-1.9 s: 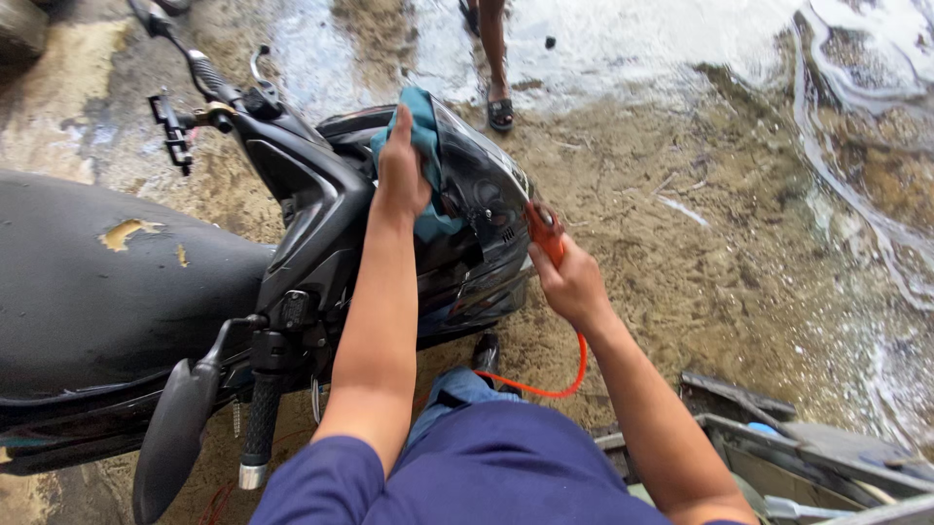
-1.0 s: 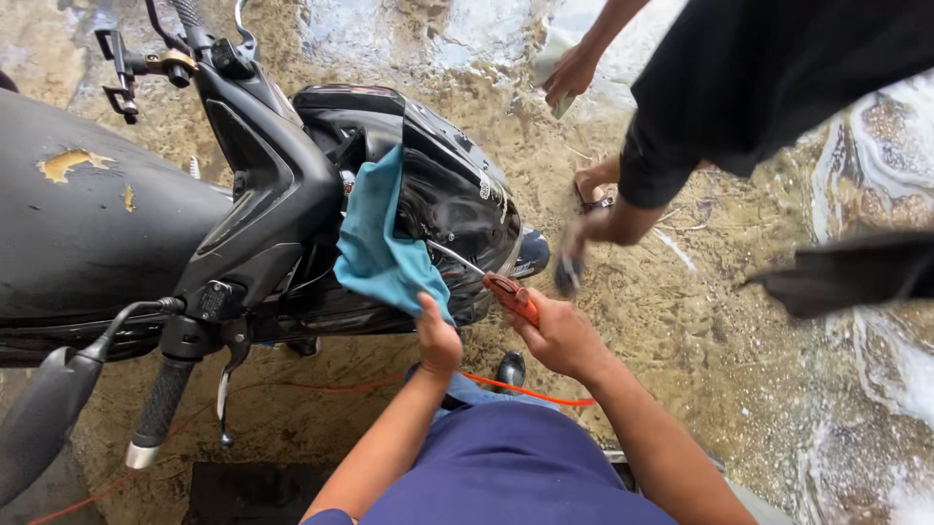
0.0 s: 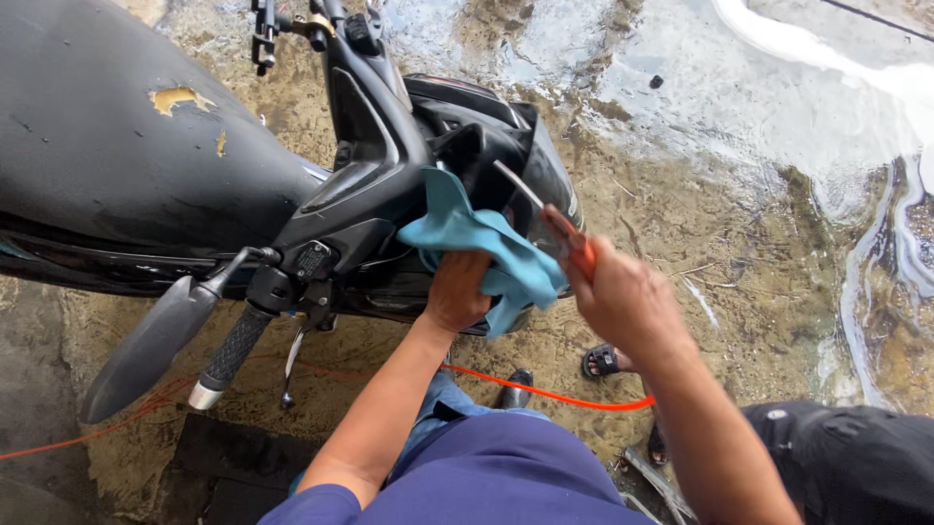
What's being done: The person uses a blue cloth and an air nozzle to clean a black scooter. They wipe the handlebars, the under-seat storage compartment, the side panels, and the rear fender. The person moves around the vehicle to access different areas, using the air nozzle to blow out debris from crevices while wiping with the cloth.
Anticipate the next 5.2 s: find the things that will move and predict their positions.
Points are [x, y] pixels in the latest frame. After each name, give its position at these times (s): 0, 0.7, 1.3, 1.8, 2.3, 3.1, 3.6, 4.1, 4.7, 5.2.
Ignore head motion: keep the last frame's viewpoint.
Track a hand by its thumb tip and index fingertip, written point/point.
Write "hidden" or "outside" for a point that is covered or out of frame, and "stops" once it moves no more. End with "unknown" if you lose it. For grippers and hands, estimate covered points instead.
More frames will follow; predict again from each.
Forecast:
blue cloth: [482, 248] [460, 241] [434, 252] [433, 267] [398, 274] [314, 266] [250, 261] [271, 207] [335, 86] [306, 173]
orange air nozzle gun with hose: [566, 238] [496, 220] [480, 273] [537, 317] [464, 316] [417, 290] [402, 280] [351, 257] [343, 132] [379, 265]
left hand: [493, 282]/[496, 244] [450, 221]/[453, 204] [417, 296]/[400, 256] [472, 325]/[462, 290] [348, 276]/[350, 266] [370, 270]/[374, 262] [257, 268]/[287, 277] [260, 201]/[306, 212] [346, 78]/[377, 101] [315, 198]/[338, 209]
right hand: [568, 259]/[586, 255] [510, 235]/[542, 249] [489, 278]/[510, 282] [539, 341]/[555, 329] [465, 341]/[487, 332] [412, 316]/[437, 312] [392, 309]/[407, 290] [332, 286]/[362, 262] [322, 154]/[363, 166] [358, 281]/[379, 278]

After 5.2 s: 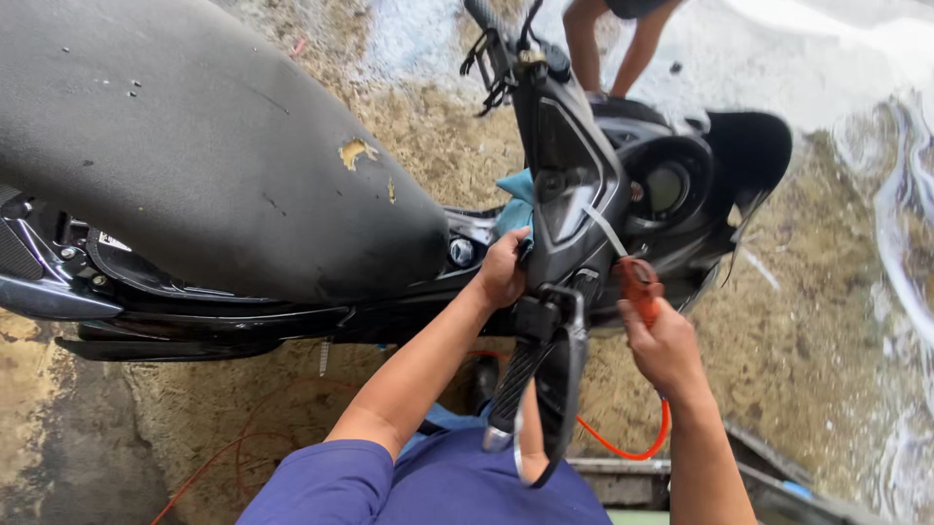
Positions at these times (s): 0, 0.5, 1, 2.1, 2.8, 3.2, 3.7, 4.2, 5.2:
blue cloth: [515, 207] [365, 275] [367, 307] [427, 283] [412, 276] [390, 338] [56, 340] [139, 295] [104, 268]
orange air nozzle gun with hose: [638, 287] [476, 380] [506, 336] [495, 280] [495, 332] [477, 349] [242, 329] [342, 306] [232, 204]
left hand: [527, 230]/[555, 238] [357, 273]/[377, 266] [376, 324]/[391, 303] [445, 279]/[451, 249] [433, 246]/[453, 240] [388, 309]/[414, 307] [49, 300]/[86, 294] [158, 257]/[183, 261] [114, 239]/[126, 240]
right hand: [625, 306]/[631, 300] [459, 387]/[470, 372] [484, 339]/[492, 353] [478, 285]/[499, 287] [475, 332]/[496, 313] [467, 352]/[470, 365] [230, 347]/[248, 350] [328, 307]/[328, 324] [222, 210]/[222, 225]

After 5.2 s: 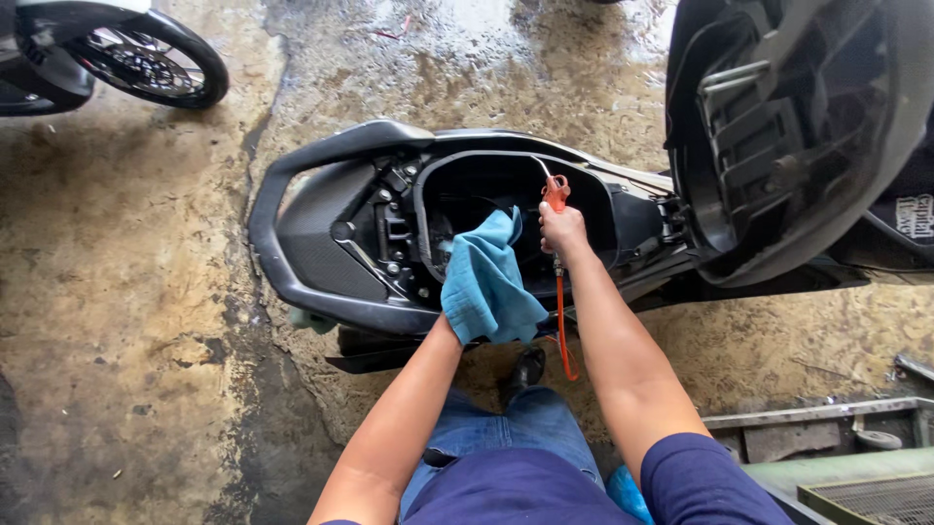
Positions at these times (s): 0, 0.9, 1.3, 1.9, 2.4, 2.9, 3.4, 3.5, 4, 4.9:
blue cloth: [487, 281] [402, 212] [401, 217] [420, 158] [488, 142] [451, 141] [360, 209] [325, 176] [380, 238] [441, 244]
orange air nozzle gun with hose: [555, 197] [441, 241] [462, 228] [496, 199] [560, 172] [507, 159] [430, 191] [421, 200] [487, 321] [499, 292]
left hand: [497, 250]/[502, 249] [404, 253]/[402, 234] [440, 208]/[400, 167] [455, 164]/[448, 126] [515, 155]/[521, 134] [472, 147]/[476, 146] [357, 222]/[353, 201] [336, 208]/[331, 191] [412, 286]/[414, 283] [453, 258]/[448, 256]
right hand: [542, 204]/[542, 221] [435, 258]/[457, 260] [454, 244]/[467, 248] [487, 212]/[497, 216] [547, 179]/[554, 195] [502, 174]/[508, 180] [426, 211]/[437, 213] [415, 220]/[429, 226] [484, 336]/[487, 324] [501, 315]/[513, 319]

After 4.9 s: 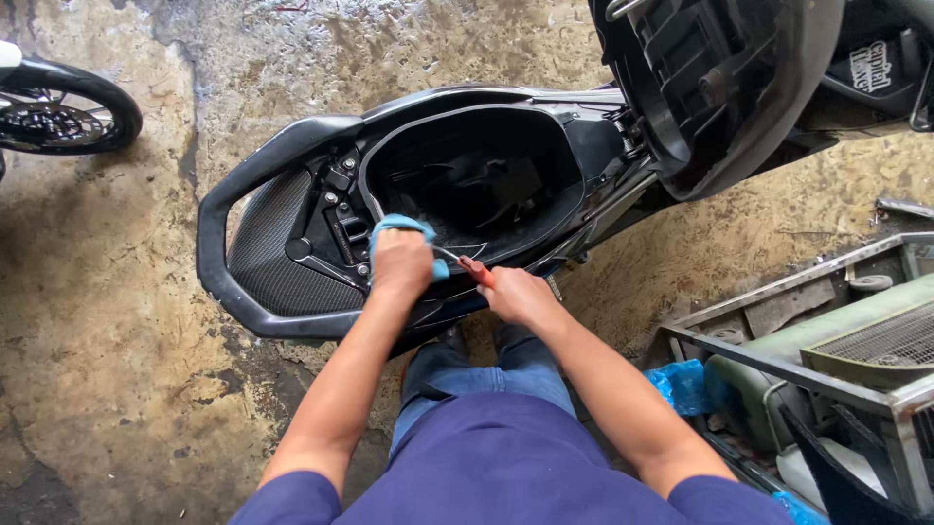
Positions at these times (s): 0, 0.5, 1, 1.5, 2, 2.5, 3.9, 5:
blue cloth: [406, 238] [424, 241] [409, 180] [441, 192] [469, 193] [512, 196] [558, 209] [597, 79]
orange air nozzle gun with hose: [476, 271] [484, 254] [481, 217] [503, 206] [524, 193] [540, 173] [604, 157] [650, 222]
left hand: [422, 248]/[417, 247] [442, 254]/[435, 245] [429, 188]/[419, 177] [450, 211]/[454, 182] [507, 185]/[486, 172] [472, 159]/[489, 159] [569, 192]/[562, 201] [665, 68]/[686, 57]
right hand: [483, 294]/[497, 293] [487, 272]/[504, 270] [481, 233]/[496, 232] [504, 219]/[517, 216] [523, 204]/[538, 203] [531, 186]/[541, 183] [593, 163]/[606, 176] [631, 216]/[648, 214]

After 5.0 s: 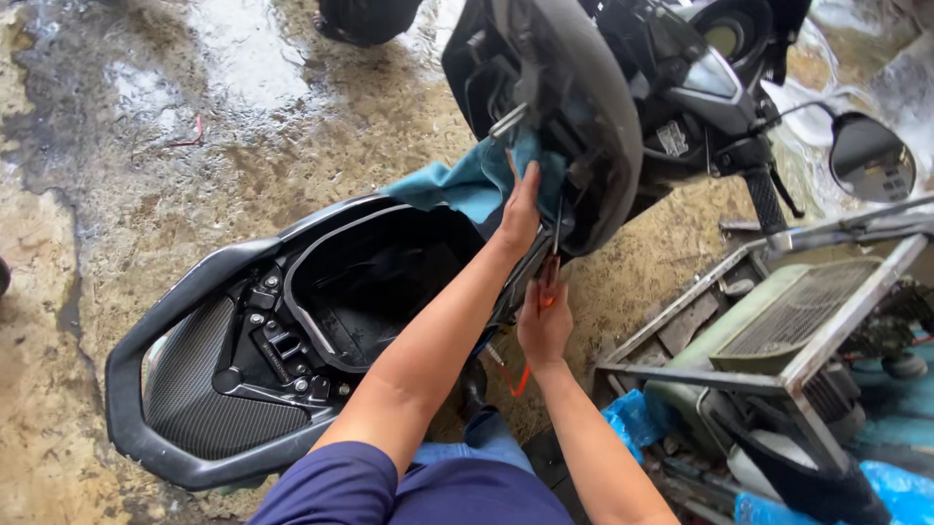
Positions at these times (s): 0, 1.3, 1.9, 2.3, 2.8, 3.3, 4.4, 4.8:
blue cloth: [479, 178] [468, 331] outside [215, 456] [338, 457] [427, 395] [551, 269] [570, 210]
orange air nozzle gun with hose: [549, 281] [528, 319] [377, 448] [387, 480] [453, 449] [521, 364] [594, 244] [580, 215]
left hand: [526, 165]/[540, 155] [413, 325]/[436, 319] outside [267, 512]/[233, 491] [424, 429]/[413, 413] [489, 389]/[469, 361] [587, 251]/[557, 232] [583, 216]/[581, 210]
right hand: [533, 280]/[546, 275] [527, 327]/[535, 329] [380, 475]/[368, 451] [390, 501]/[397, 479] [452, 468]/[463, 458] [521, 378]/[525, 379] [587, 252]/[591, 264] [579, 226]/[582, 234]

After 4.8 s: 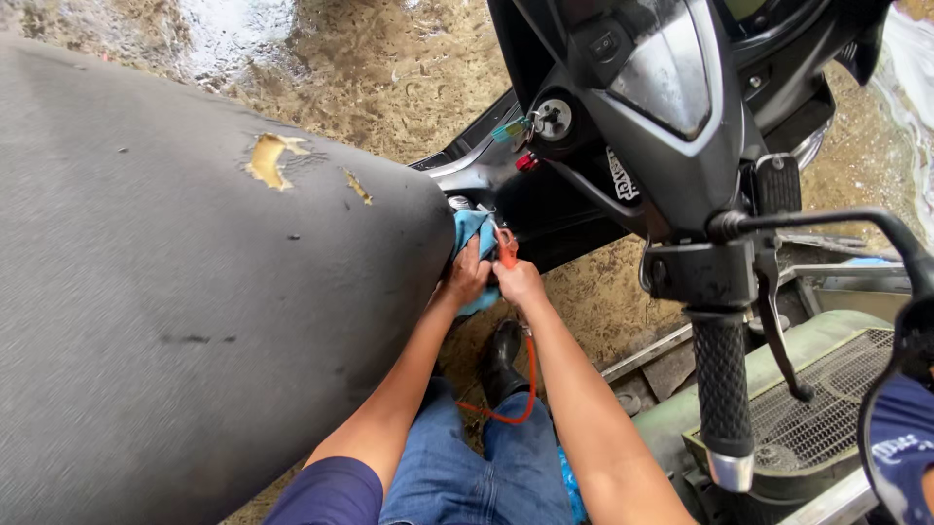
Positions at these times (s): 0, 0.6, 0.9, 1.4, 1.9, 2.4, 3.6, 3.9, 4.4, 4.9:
blue cloth: [473, 251] [469, 225] [483, 203] [587, 223] [598, 224] [603, 250] [337, 395] [371, 378] [428, 344] [464, 367]
orange air nozzle gun with hose: [505, 248] [501, 239] [532, 231] [601, 305] [622, 321] [649, 342] [408, 409] [453, 374] [510, 304] [508, 346]
left hand: [492, 261]/[488, 253] [480, 206]/[481, 199] [498, 169]/[513, 171] [582, 216]/[625, 207] [610, 252]/[653, 244] [614, 278]/[641, 266] [307, 399]/[288, 389] [362, 385]/[348, 354] [453, 327]/[453, 307] [476, 343]/[474, 327]
right hand: [498, 266]/[507, 273] [496, 250]/[506, 253] [526, 239]/[537, 249] [592, 302]/[601, 291] [631, 332]/[637, 317] [637, 337]/[656, 310] [402, 432]/[404, 418] [439, 388]/[447, 367] [493, 307]/[489, 312] [492, 349]/[490, 331]

